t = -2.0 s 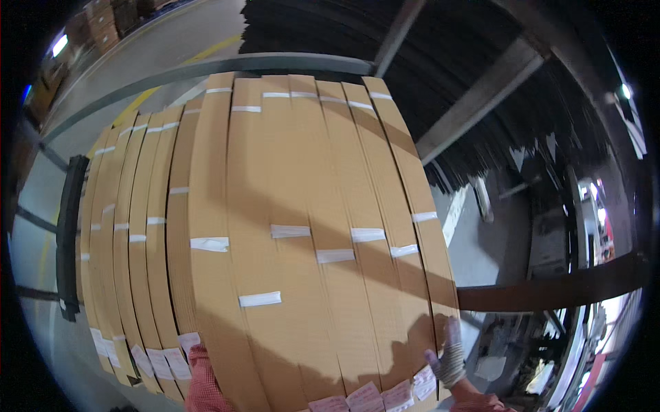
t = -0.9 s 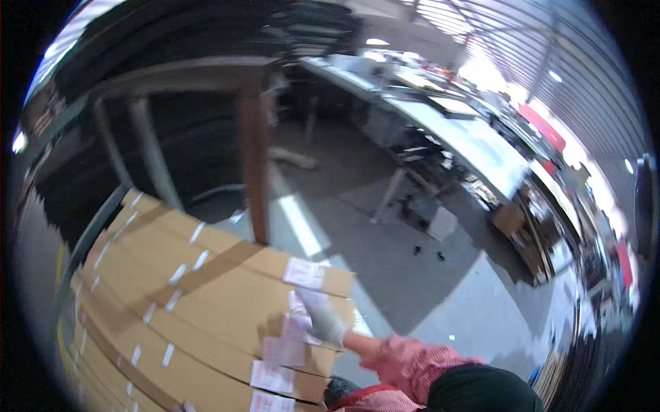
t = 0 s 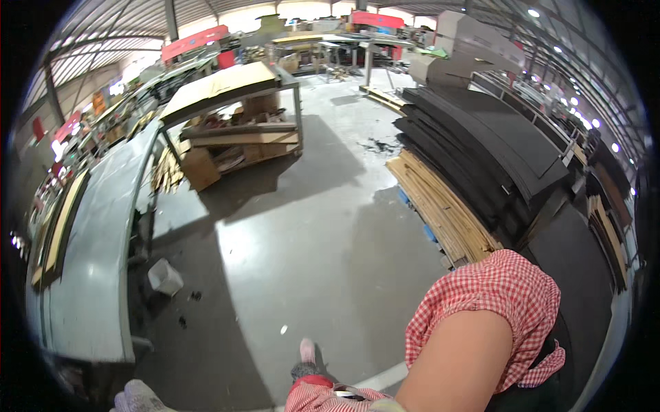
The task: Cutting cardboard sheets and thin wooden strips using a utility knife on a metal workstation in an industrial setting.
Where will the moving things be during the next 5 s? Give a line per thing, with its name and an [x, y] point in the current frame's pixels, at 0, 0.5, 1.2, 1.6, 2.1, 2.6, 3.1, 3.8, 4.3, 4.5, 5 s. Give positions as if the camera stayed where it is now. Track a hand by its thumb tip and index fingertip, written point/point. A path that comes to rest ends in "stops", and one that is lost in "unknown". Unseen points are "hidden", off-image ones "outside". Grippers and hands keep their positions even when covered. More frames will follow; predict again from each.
long square metal bar: hidden hidden [268, 82] [268, 82] [268, 82] [268, 82] [271, 70] [265, 56] [258, 54] [241, 57] [207, 66]
left hand: [258, 390]/[256, 389] [294, 174]/[295, 181] [313, 123]/[316, 126] [320, 77]/[319, 80] [277, 71]/[274, 73] [270, 79]/[272, 80] [274, 75]/[275, 77] [273, 56]/[269, 63] [259, 47]/[253, 51] [242, 47]/[237, 52] [208, 61]/[206, 64]
right hand: outside [374, 78]/[355, 77] [381, 150]/[381, 151] [375, 114]/[377, 117] [349, 90]/[350, 91] [290, 65]/[287, 65] [270, 64]/[266, 65] [257, 53]/[253, 54] [217, 78]/[217, 80] [219, 77]/[219, 81] [217, 64]/[212, 68]

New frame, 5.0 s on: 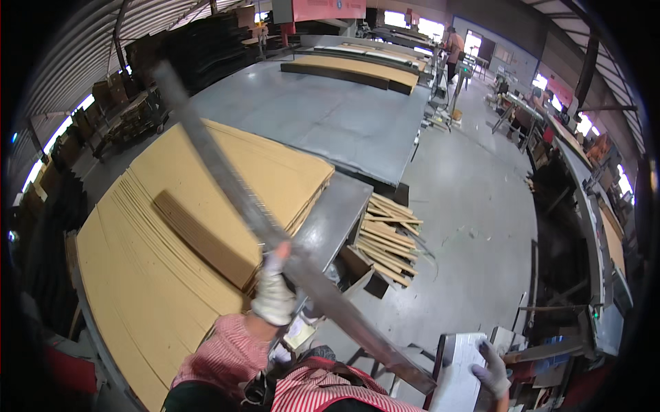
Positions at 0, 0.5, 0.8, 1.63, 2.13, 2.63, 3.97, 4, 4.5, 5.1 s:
long square metal bar: [276, 242] [348, 151] [325, 142] hidden hidden hidden hidden hidden hidden hidden
narrow white-topped metal stand: [459, 373] hidden hidden hidden hidden hidden [542, 370] stops
stack of large cardboard sheets: [180, 242] [180, 242] [180, 242] [253, 295] [262, 321] [266, 311] [275, 294] stops
long narrow cardboard strip: [170, 235] [170, 235] [170, 235] [170, 235] [170, 235] [170, 235] [383, 391] [386, 389] [374, 379] [383, 384]
left hand: [276, 243]/[301, 248] [336, 178]/[326, 156] [343, 203]/[330, 183] outside outside outside [308, 353]/[278, 341] [301, 349]/[271, 337] [326, 359]/[291, 351] [360, 384]/[332, 369]
right hand: [472, 368]/[484, 342] [387, 213]/[391, 197] [375, 177]/[376, 167] [381, 184]/[389, 184] [412, 188]/[412, 186] [440, 356]/[430, 325] [466, 403]/[460, 410] [461, 403]/[455, 410] [452, 396]/[450, 397] [449, 395]/[447, 399]

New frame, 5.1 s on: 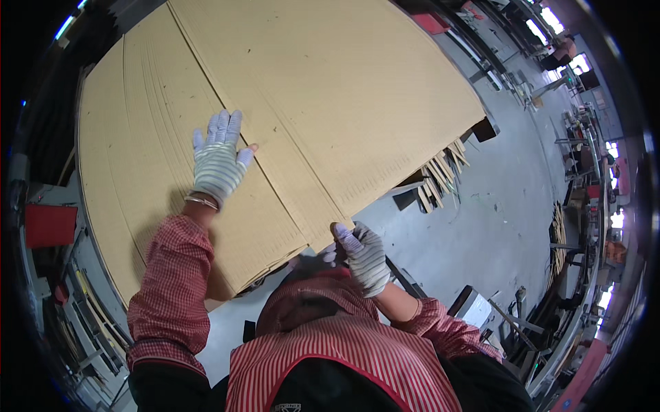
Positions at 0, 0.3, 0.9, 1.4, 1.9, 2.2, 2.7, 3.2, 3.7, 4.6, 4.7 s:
long narrow cardboard strip: [263, 139] [262, 138] [257, 120] [254, 113] [238, 80] [246, 82] [252, 73] [258, 70] [254, 72] [261, 65] [255, 55]
left hand: [254, 155]/[233, 116] [249, 151]/[225, 115] [293, 166]/[292, 123] [295, 146]/[282, 105] [301, 145]/[280, 111] [301, 133]/[283, 99] [300, 133]/[280, 97] [303, 141]/[287, 102] stops
right hand: [338, 225]/[335, 238] [336, 231]/[336, 240] [349, 205]/[363, 202] [304, 193]/[321, 143] [218, 80]/[222, 47] [198, 45]/[208, 28] [198, 29]/[214, 15] [194, 31]/[207, 16] [236, 64]/[239, 33] [178, 27]/[192, 14] [176, 36]/[188, 20]

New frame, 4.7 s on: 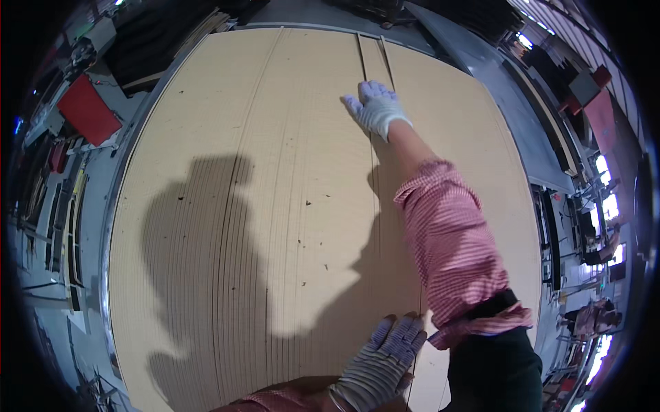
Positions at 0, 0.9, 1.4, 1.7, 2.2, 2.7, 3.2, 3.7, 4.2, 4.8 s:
red-handled knife: hidden hidden [107, 352] [107, 352] [106, 380] outside outside outside outside outside
long narrow cardboard strip: [392, 175] [412, 238] hidden hidden hidden hidden hidden hidden hidden hidden
left hand: [410, 373]/[421, 329] [413, 396]/[427, 360] outside [130, 351]/[125, 342] [137, 407]/[139, 406] [144, 366]/[124, 334] [137, 376]/[148, 387] [139, 377]/[150, 389] [166, 410]/[170, 409] unknown
right hand: [343, 93]/[364, 81] [374, 157]/[398, 144] [246, 345]/[263, 312] outside outside outside outside outside outside outside

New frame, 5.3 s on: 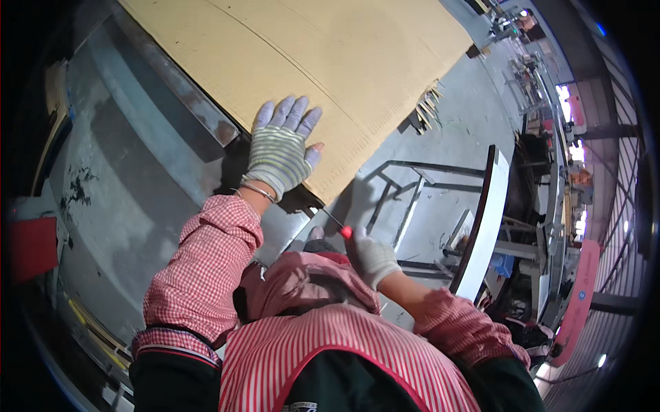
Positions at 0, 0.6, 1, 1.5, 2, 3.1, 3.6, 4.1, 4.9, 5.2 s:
red-handled knife: [342, 230] [333, 220] [424, 155] [313, 17] [313, 17] [313, 17] [313, 17] [313, 17] [317, 5] outside
bunch of thin offcut strips: hidden hidden [234, 136] [214, 127] [220, 125] [228, 135] [310, 216] [471, 274] [536, 173] [522, 116]
left hand: [317, 146]/[319, 109] [315, 139]/[315, 102] [280, 204]/[274, 163] [268, 193]/[274, 179] [276, 198]/[277, 185] [301, 208]/[291, 194] [404, 323]/[405, 309] [278, 106]/[267, 83] [282, 28]/[261, 19] outside/[299, 5]
right hand: [347, 235]/[352, 227] [343, 234]/[349, 228] [416, 199]/[438, 171] [301, 148]/[309, 115] [307, 145]/[315, 117] [301, 155]/[315, 114] [315, 255]/[323, 220] [523, 321]/[523, 321] [529, 184]/[528, 187] [519, 124]/[520, 128]

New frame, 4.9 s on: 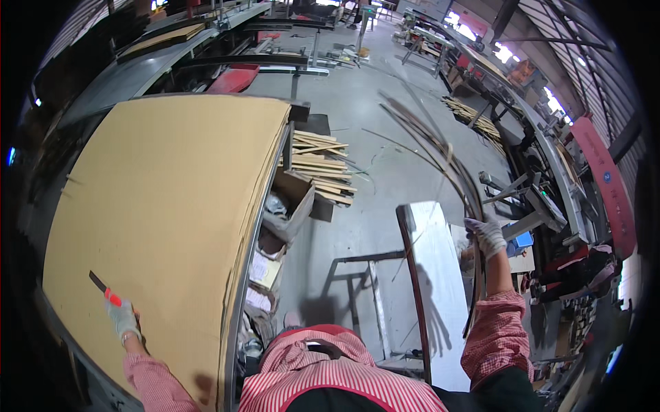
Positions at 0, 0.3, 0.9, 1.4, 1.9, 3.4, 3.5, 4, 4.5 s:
red-handled knife: [109, 295] [107, 251] [265, 96] [312, 106] [287, 93] [298, 115] [296, 111] [262, 92] [284, 109]
bunch of thin offcut strips: [466, 196] [405, 128] [273, 78] [273, 78] hidden hidden hidden hidden hidden
left hand: [124, 295]/[112, 291] [105, 277]/[111, 276] [293, 124]/[284, 119] [225, 121]/[210, 111] [225, 130]/[210, 118] unknown
right hand: [465, 218]/[469, 217] [407, 143]/[412, 145] [296, 109]/[281, 105] [315, 120]/[313, 128] [302, 103]/[298, 107] [316, 120]/[311, 114] [314, 115]/[311, 111] [278, 102]/[288, 103] [296, 112]/[307, 113]

